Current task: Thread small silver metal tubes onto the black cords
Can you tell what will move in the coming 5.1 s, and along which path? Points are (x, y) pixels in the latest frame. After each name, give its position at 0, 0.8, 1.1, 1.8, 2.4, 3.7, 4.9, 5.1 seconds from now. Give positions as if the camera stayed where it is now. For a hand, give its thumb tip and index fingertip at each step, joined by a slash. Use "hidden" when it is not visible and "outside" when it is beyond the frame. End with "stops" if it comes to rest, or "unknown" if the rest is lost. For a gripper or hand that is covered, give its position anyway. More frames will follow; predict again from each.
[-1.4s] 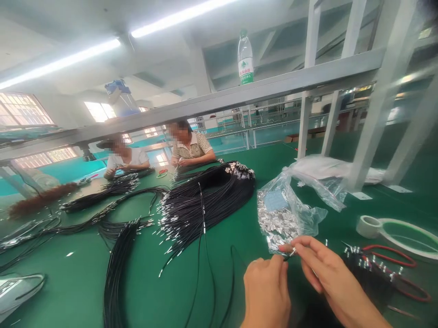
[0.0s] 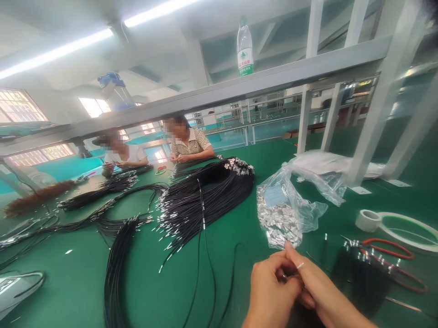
black cord with silver tip: (234, 269) (234, 263) (229, 261) (228, 265) (228, 266) (211, 273) (221, 269) (221, 269)
small silver metal tube: hidden (286, 248) (293, 246) (292, 253) hidden (210, 228) (215, 231) (215, 231)
left hand: (294, 284)/(305, 275) (282, 255)/(282, 250) (272, 257)/(282, 258) (273, 262)/(282, 266) (287, 270)/(291, 261) (244, 230)/(241, 227) (290, 268)/(295, 275) (288, 264)/(293, 273)
right hand: (281, 244)/(276, 268) (290, 246)/(288, 259) (294, 236)/(299, 254) (292, 240)/(299, 259) (283, 247)/(285, 258) (350, 232)/(358, 223) (312, 223)/(318, 241) (305, 227)/(310, 241)

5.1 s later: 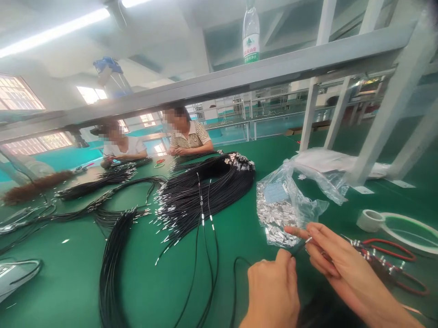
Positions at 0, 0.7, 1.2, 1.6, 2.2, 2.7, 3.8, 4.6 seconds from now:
small silver metal tube: hidden hidden hidden (308, 242) (305, 245) (299, 237) (298, 242) (301, 242)
left hand: (287, 262)/(291, 271) (287, 260)/(295, 278) (288, 258)/(297, 265) (283, 251)/(293, 263) (278, 247)/(288, 263) (272, 248)/(282, 260) (276, 254)/(288, 265) (281, 260)/(293, 277)
right hand: (308, 225)/(312, 240) (307, 227)/(308, 239) (284, 242)/(284, 250) (312, 233)/(307, 235) (304, 244)/(298, 232) (304, 233)/(297, 235) (302, 234)/(301, 247) (295, 241)/(300, 250)

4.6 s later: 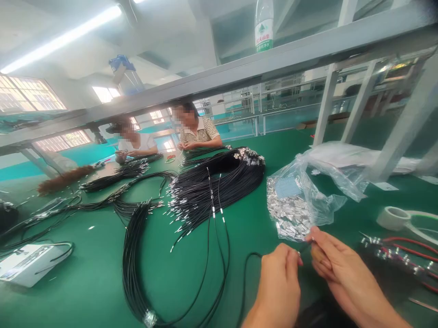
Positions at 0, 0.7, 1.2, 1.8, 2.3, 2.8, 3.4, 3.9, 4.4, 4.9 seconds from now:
black cord with silver tip: (246, 261) (249, 252) (247, 254) (244, 256) (243, 257) (246, 257) (244, 259) (338, 250) (224, 267) (227, 263)
left hand: (292, 252)/(304, 269) (290, 251)/(300, 268) (292, 253)/(302, 270) (292, 257)/(302, 270) (291, 256)/(301, 272) (291, 250)/(299, 270) (307, 246)/(318, 260) (301, 251)/(302, 268) (231, 224)/(232, 221) (268, 229)/(271, 236)
right hand: (307, 233)/(312, 244) (324, 223)/(321, 232) (321, 223)/(320, 237) (308, 227)/(311, 244) (304, 231)/(309, 247) (291, 232)/(302, 253) (310, 228)/(299, 239) (426, 202)/(406, 217) (361, 232)/(370, 221) (358, 235)/(360, 219)

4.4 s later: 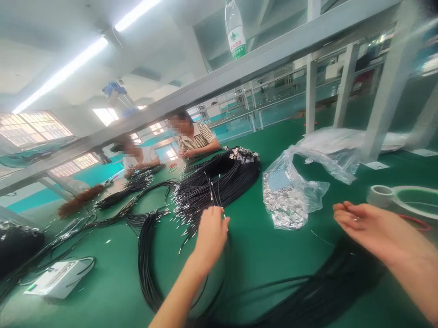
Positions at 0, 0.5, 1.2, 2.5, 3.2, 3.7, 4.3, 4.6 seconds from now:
black cord with silver tip: (224, 260) (226, 256) (228, 250) (228, 250) hidden hidden hidden hidden
black cord with silver tip: hidden (265, 220) (237, 240) (246, 250) (251, 257) (246, 251) (239, 244) (237, 240)
small silver metal tube: hidden hidden (322, 223) hidden hidden hidden (284, 233) (283, 232)
left hand: (228, 221)/(229, 218) (257, 221)/(260, 227) (274, 232)/(281, 236) (302, 264)/(308, 275) (303, 274)/(313, 279) (294, 263)/(309, 272) (286, 244)/(295, 251) (285, 243)/(289, 242)
right hand: (345, 213)/(352, 202) (343, 216)/(345, 201) (314, 217)/(307, 203) (308, 207)/(304, 203) unknown

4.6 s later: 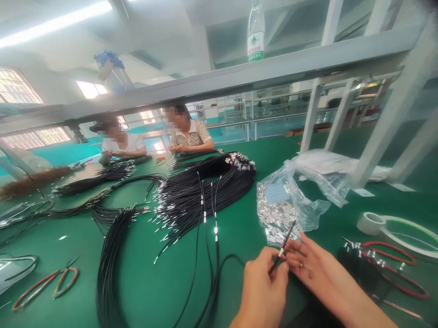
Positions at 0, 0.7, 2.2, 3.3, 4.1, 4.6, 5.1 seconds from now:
black cord with silver tip: (229, 257) (224, 253) (222, 251) (214, 282) stops
small silver metal tube: (281, 252) (269, 246) (278, 262) hidden hidden hidden hidden
left hand: (282, 266)/(287, 265) (270, 249)/(274, 266) (273, 264)/(275, 283) (310, 277)/(309, 284) outside outside outside
right hand: (296, 237)/(290, 240) (296, 245)/(290, 235) (304, 237)/(303, 244) unknown

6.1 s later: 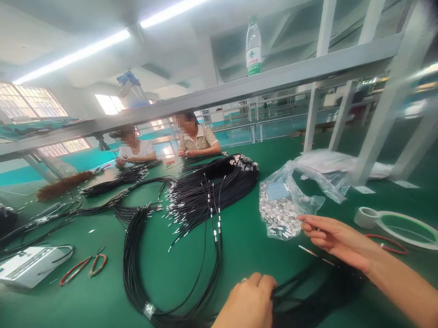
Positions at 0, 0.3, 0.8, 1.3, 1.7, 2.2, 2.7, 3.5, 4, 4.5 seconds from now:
small bunch of black cords: (284, 292) (306, 280) (291, 203) (237, 227) (237, 226) (243, 219) (250, 232) (263, 239) (256, 240) (241, 231)
small silver metal tube: hidden hidden (338, 208) (315, 217) (315, 217) (317, 215) (305, 225) (302, 225) hidden hidden
left hand: (261, 309)/(274, 290) (292, 283)/(295, 267) (294, 208)/(293, 210) (252, 218)/(254, 233) (240, 198)/(244, 204) (262, 218)/(260, 227) (265, 232)/(255, 244) (268, 240)/(271, 251) (266, 238)/(270, 245) (257, 224)/(257, 237)
right hand: (303, 220)/(300, 217) (343, 208)/(340, 202) (339, 206)/(331, 205) (318, 215)/(310, 216) (314, 213)/(310, 217) (321, 214)/(313, 214) (308, 218)/(302, 223) (300, 224)/(302, 233) (295, 222)/(288, 229) (296, 225)/(291, 226)

